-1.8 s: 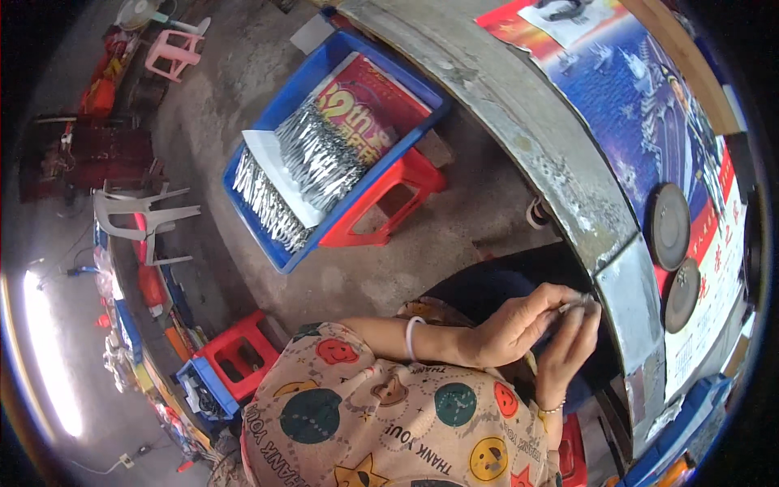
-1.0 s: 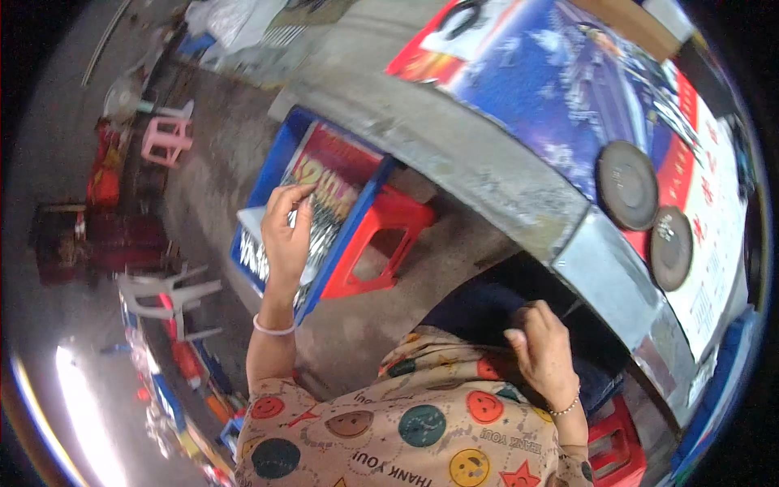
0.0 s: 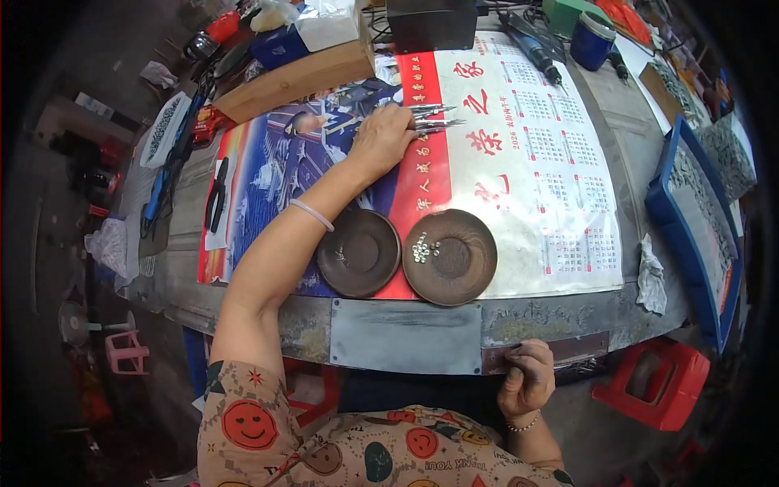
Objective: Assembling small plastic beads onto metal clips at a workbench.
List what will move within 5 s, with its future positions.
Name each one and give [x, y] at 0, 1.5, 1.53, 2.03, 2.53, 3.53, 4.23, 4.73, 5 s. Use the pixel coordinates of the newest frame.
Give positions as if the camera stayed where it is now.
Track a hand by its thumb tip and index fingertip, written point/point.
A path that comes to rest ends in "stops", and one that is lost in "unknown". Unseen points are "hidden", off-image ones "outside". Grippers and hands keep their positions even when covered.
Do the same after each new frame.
silver metal clip: hidden [360, 467] [361, 468] [381, 439] [371, 411] [397, 434] [387, 428] [389, 402] [388, 387]
left hand: [413, 133]/[406, 126] [361, 471]/[361, 465] [360, 472]/[361, 465] [376, 447]/[381, 437] [364, 422]/[374, 408] [388, 434]/[379, 426] [392, 438]/[383, 429] [380, 411]/[380, 402] [382, 391]/[378, 380]
right hand: [512, 364]/[515, 357] [391, 241]/[394, 226] [387, 242]/[390, 227] [370, 244]/[368, 235] [367, 243]/[367, 241] [391, 432]/[388, 422] [398, 436]/[395, 422] [408, 410]/[410, 396] [405, 406]/[404, 396]

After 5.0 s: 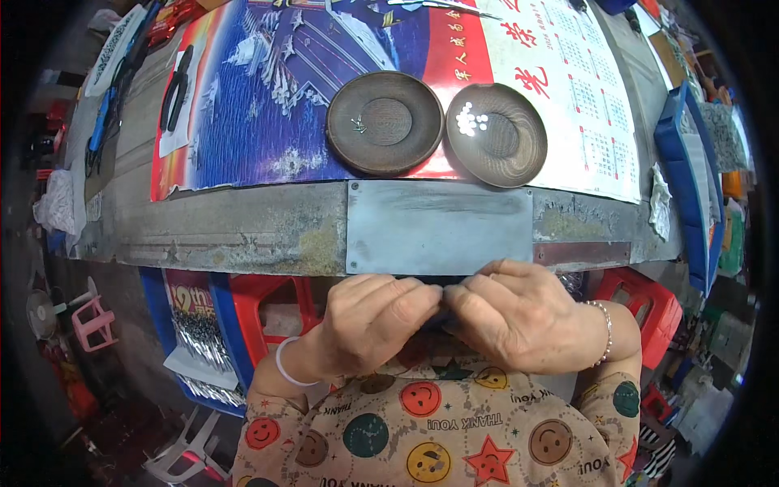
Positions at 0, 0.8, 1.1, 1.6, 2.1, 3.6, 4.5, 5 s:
silver metal clip: [442, 298] [430, 285] [436, 267] [445, 275] [457, 276] [482, 302] [449, 303] [451, 205]
left hand: [426, 307]/[430, 290] [416, 300]/[425, 276] [427, 288]/[437, 249] [439, 296]/[444, 258] [448, 300]/[453, 261] [471, 327]/[483, 293] [431, 320]/[433, 304] [424, 212]/[447, 201]
right hand: [465, 321]/[470, 307] [499, 131]/[500, 120] [472, 287]/[459, 265] [471, 285]/[472, 271] [462, 287]/[480, 277] [536, 281]/[574, 252] [555, 255]/[569, 237] [550, 254]/[551, 248]

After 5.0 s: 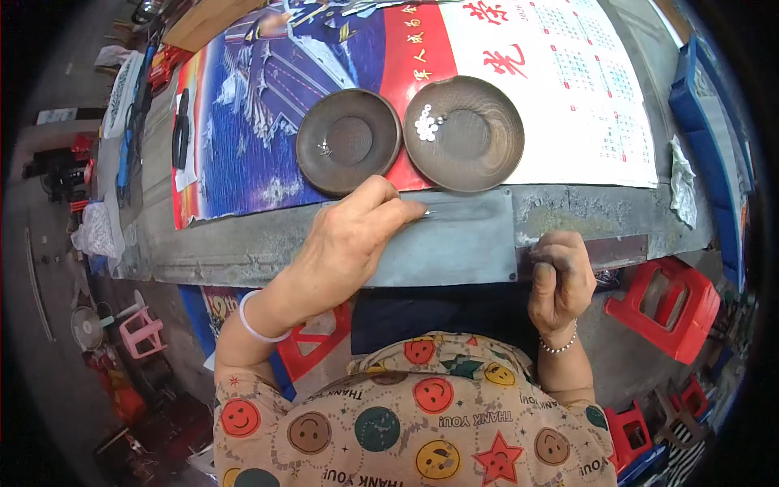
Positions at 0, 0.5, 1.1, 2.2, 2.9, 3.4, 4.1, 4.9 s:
silver metal clip: [421, 214] [377, 221] [389, 217] [393, 313] [395, 316] [395, 325] [401, 322] [429, 324]
left hand: [394, 224]/[416, 211] [368, 238]/[382, 219] [367, 238]/[393, 215] [392, 339]/[383, 309] [391, 338]/[385, 319] [391, 342]/[384, 331] [398, 343]/[390, 324] [416, 347]/[416, 310]
right hand: [537, 260]/[541, 251] [539, 257]/[542, 251] [526, 249]/[535, 244] [390, 325]/[398, 318] [393, 327]/[400, 323] [394, 331]/[404, 322] [407, 329]/[409, 323] [439, 314]/[438, 308]

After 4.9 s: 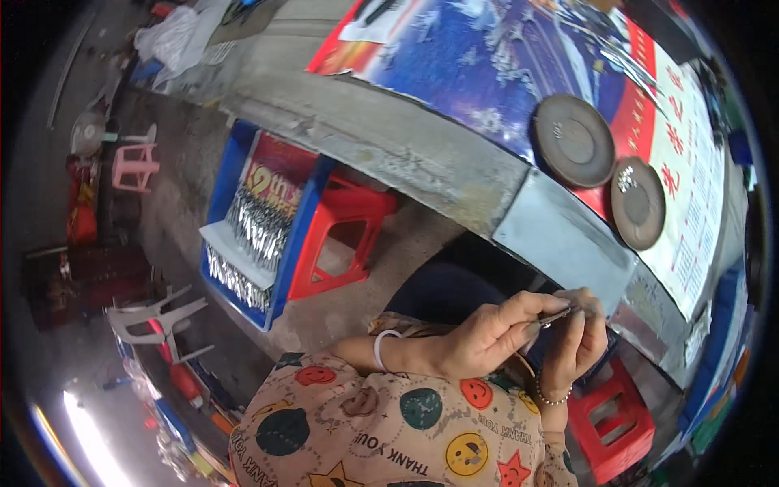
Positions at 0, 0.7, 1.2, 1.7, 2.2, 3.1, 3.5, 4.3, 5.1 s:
silver metal clip: [554, 317] [527, 286] [515, 278] [250, 229] hidden hidden hidden hidden hidden
left hand: [531, 332]/[557, 300] [506, 303]/[517, 285] [492, 296]/[501, 277] [251, 236]/[250, 228] [229, 207]/[230, 198] outside outside outside outside
right hand: [563, 313]/[565, 307] [529, 294]/[532, 285] [520, 285]/[520, 281] [495, 281]/[491, 275] [481, 304]/[487, 296] [566, 296]/[564, 294] [564, 298]/[562, 298] [561, 294]/[563, 295] [544, 309]/[554, 306]

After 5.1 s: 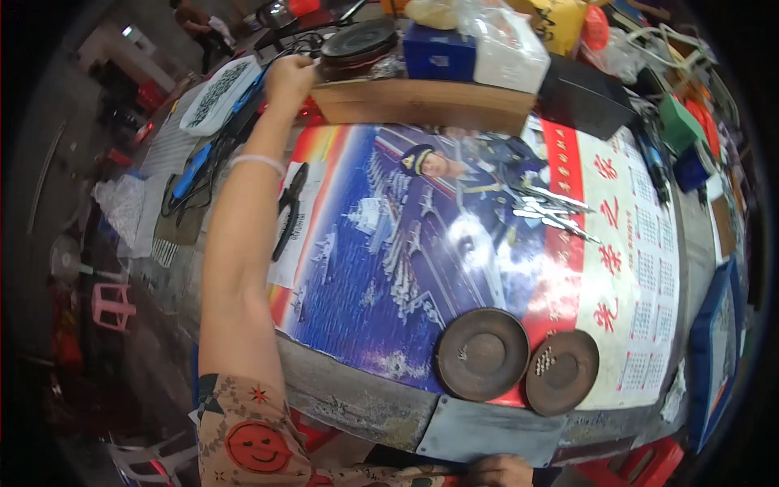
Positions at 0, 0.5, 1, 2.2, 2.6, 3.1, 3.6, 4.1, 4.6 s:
silver metal clip: hidden hidden hidden [425, 474] [427, 478] [441, 474] outside outside outside
left hand: [307, 65]/[306, 64] [559, 228]/[564, 215] [562, 211]/[558, 200] [413, 484]/[427, 471] outside/[430, 474] [425, 485]/[443, 467] [444, 485]/[447, 483] outside outside
right hand: outside [459, 486]/[466, 479] [458, 484]/[465, 478] [480, 350]/[481, 342] [490, 348]/[488, 337] [493, 352]/[494, 341] [465, 464]/[468, 464] [460, 486]/[470, 483] outside

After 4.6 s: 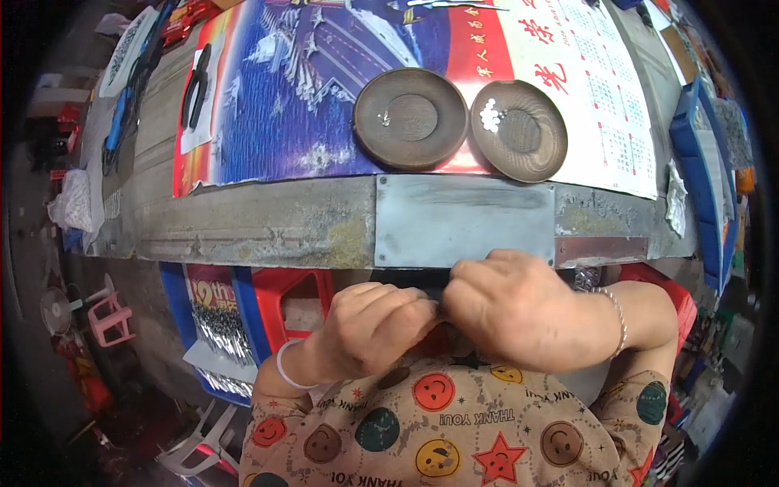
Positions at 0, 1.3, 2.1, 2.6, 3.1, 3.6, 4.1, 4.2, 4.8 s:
silver metal clip: [438, 309] [456, 270] [496, 279] [494, 265] [488, 267] [504, 291] [484, 298] [494, 307] [492, 287]
left hand: [424, 321]/[430, 309] [447, 281]/[457, 256] [478, 305]/[494, 271] [476, 293]/[486, 257] [473, 291]/[485, 257] [483, 317]/[501, 290] [473, 318]/[477, 298] [482, 325]/[487, 309] [477, 314]/[486, 290]
right hand: [468, 324]/[475, 312] [539, 235]/[540, 224] [492, 294]/[505, 281] [496, 282]/[510, 270] [495, 286]/[508, 272] [504, 298]/[511, 276] [484, 302]/[491, 284] [491, 312]/[496, 296] [486, 294]/[497, 284]

